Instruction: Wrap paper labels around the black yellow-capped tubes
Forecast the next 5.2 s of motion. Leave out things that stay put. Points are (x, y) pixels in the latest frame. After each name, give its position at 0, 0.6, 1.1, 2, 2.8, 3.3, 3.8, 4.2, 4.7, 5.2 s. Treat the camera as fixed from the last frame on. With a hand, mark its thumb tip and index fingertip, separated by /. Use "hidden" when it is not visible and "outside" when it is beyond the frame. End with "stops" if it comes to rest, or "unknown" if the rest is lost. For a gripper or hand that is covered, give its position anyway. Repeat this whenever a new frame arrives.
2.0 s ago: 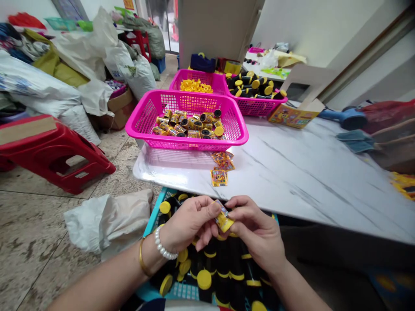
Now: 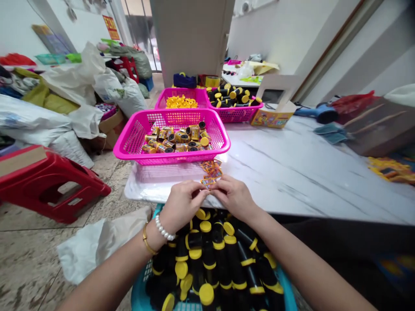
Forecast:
colorful yellow paper label: (209, 182) (208, 201) (210, 212) (204, 219) (190, 220) (194, 217) (201, 232) (178, 237) (191, 220) (202, 219)
left hand: (207, 191)/(210, 192) (210, 207)/(205, 214) (204, 208)/(203, 206) (199, 219)/(199, 226) (182, 214)/(181, 222) (187, 212)/(186, 216) (195, 228)/(194, 236) (173, 233)/(175, 233) (184, 221)/(184, 224) (200, 218)/(201, 216)
right hand: (213, 191)/(209, 192) (213, 201)/(200, 184) (213, 212)/(218, 225) (209, 219)/(208, 227) (211, 197)/(206, 187) (215, 211)/(213, 210) (208, 237)/(208, 243) (199, 262)/(182, 248) (221, 234)/(221, 209) (226, 231)/(223, 215)

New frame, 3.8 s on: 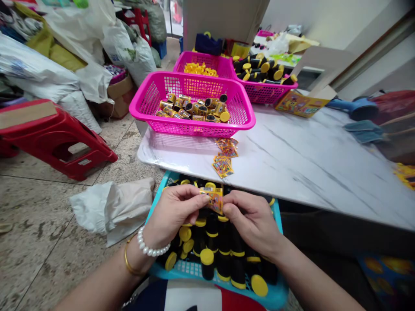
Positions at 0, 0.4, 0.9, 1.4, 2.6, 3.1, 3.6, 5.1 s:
colorful yellow paper label: (214, 200) (190, 202) (205, 188) (217, 190) hidden hidden (210, 206) (219, 206)
black yellow-capped tube: hidden hidden (238, 195) (241, 195) hidden hidden (218, 210) (221, 208)
left hand: (209, 195)/(206, 202) (188, 196)/(187, 197) (200, 187)/(198, 191) (216, 186)/(214, 186) unknown
right hand: (221, 204)/(219, 210) (206, 226)/(191, 211) (237, 203)/(238, 181) (245, 200)/(241, 187) unknown

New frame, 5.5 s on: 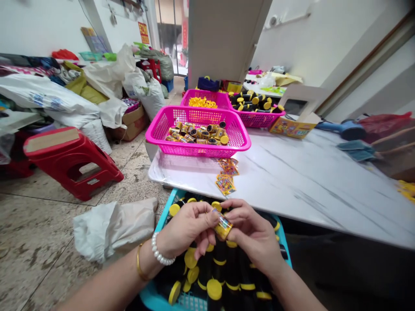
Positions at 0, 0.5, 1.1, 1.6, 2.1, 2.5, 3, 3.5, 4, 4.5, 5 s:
colorful yellow paper label: (222, 226) (259, 124) hidden hidden hidden hidden hidden hidden hidden hidden hidden
black yellow-capped tube: (222, 227) (261, 125) hidden hidden hidden hidden hidden hidden hidden hidden hidden
black yellow-capped tube: hidden hidden hidden (223, 216) (248, 190) (261, 176) stops
colorful yellow paper label: hidden hidden hidden hidden (228, 186) (228, 186) (225, 184) (214, 166) (222, 181) stops
left hand: (222, 213)/(219, 222) (191, 214)/(193, 211) (177, 218)/(178, 210) (222, 226)/(222, 210) (222, 182)/(221, 183) (225, 178)/(223, 173) (221, 181)/(220, 182) (219, 170)/(210, 172) (225, 219)/(221, 221) (215, 168)/(213, 169) (215, 165)/(213, 168)
right hand: (227, 234)/(226, 221) (260, 153)/(262, 132) (283, 255)/(275, 247) (238, 222)/(231, 204) (256, 175)/(254, 165) (260, 174)/(261, 168) (260, 174)/(261, 168) (260, 179)/(257, 172) (225, 171)/(222, 166) (274, 183)/(270, 181) (275, 191)/(272, 188)

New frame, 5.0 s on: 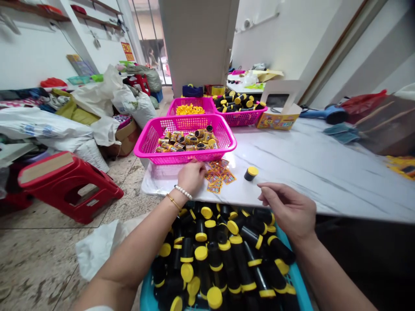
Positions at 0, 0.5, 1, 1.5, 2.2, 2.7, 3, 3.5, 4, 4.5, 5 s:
black yellow-capped tube: (250, 174) (250, 174) (250, 174) (250, 174) (250, 174) (250, 174) (250, 174) (250, 174) (249, 179) (237, 197) (220, 211)
colorful yellow paper label: hidden (205, 169) (222, 269) (217, 254) (228, 235) (217, 240) (210, 240) (204, 247) (204, 216) (199, 209) (203, 210)
left hand: (205, 170)/(205, 173) (201, 169)/(202, 171) (211, 267)/(217, 271) (221, 253)/(221, 257) (213, 247)/(216, 245) (214, 248)/(216, 243) (208, 243)/(209, 239) (206, 241)/(206, 244) (199, 213)/(200, 212) (197, 209)/(197, 205) (200, 211)/(199, 208)
right hand: (263, 187)/(260, 184) (282, 213)/(279, 204) (236, 266)/(226, 262) (223, 258)/(226, 267) (237, 231)/(237, 247) (223, 243)/(226, 257) (216, 247)/(222, 260) (228, 219)/(228, 217) (246, 176)/(244, 169) (238, 198)/(237, 188) (219, 210)/(224, 203)

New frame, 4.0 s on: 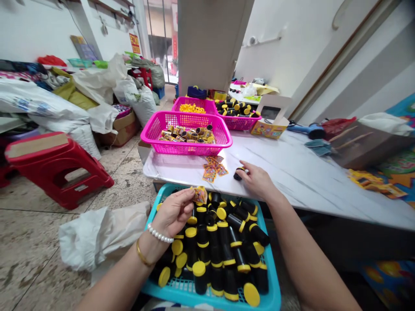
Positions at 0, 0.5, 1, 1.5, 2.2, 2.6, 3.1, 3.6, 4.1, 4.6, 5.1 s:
black yellow-capped tube: (240, 174) (229, 184) (215, 189) (215, 194) (213, 196) (209, 219) (218, 196) (215, 195) (214, 200) (208, 206) (203, 207)
colorful yellow paper label: (200, 195) (196, 191) (200, 190) (199, 195) (197, 200) (193, 195) (197, 196) (201, 196) (201, 198) (199, 206) (200, 207)
left hand: (197, 192)/(197, 193) (194, 190)/(195, 187) (197, 190)/(196, 189) (198, 193)/(197, 193) (194, 191)/(193, 200) (190, 188)/(189, 196) (193, 190)/(190, 196) (199, 191)/(197, 195) (197, 192)/(194, 196) (203, 205)/(202, 197) (205, 203)/(206, 198)
right hand: (238, 171)/(236, 166) (230, 184)/(230, 177) (214, 188)/(218, 185) (215, 191)/(218, 188) (218, 190)/(218, 189) (206, 211)/(201, 203) (219, 199)/(213, 187) (215, 200)/(214, 189) (212, 205)/(211, 195) (211, 211)/(207, 196) (209, 213)/(209, 201)

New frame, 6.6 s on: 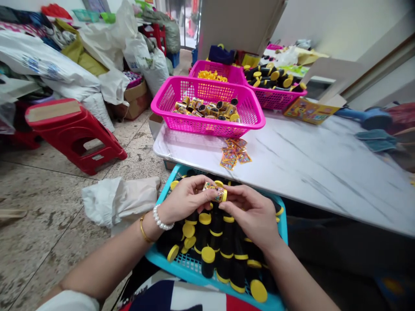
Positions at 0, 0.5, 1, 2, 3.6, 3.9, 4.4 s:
black yellow-capped tube: (216, 193) (218, 197) (224, 203) (233, 105) hidden hidden hidden
colorful yellow paper label: (214, 192) (217, 197) (224, 202) (233, 105) hidden hidden hidden
left hand: (221, 190)/(222, 189) (218, 184)/(220, 187) (225, 195)/(222, 201) (196, 185)/(198, 183) unknown
right hand: (221, 202)/(223, 189) (228, 205)/(226, 189) (232, 208)/(233, 199) (247, 111)/(254, 90) unknown

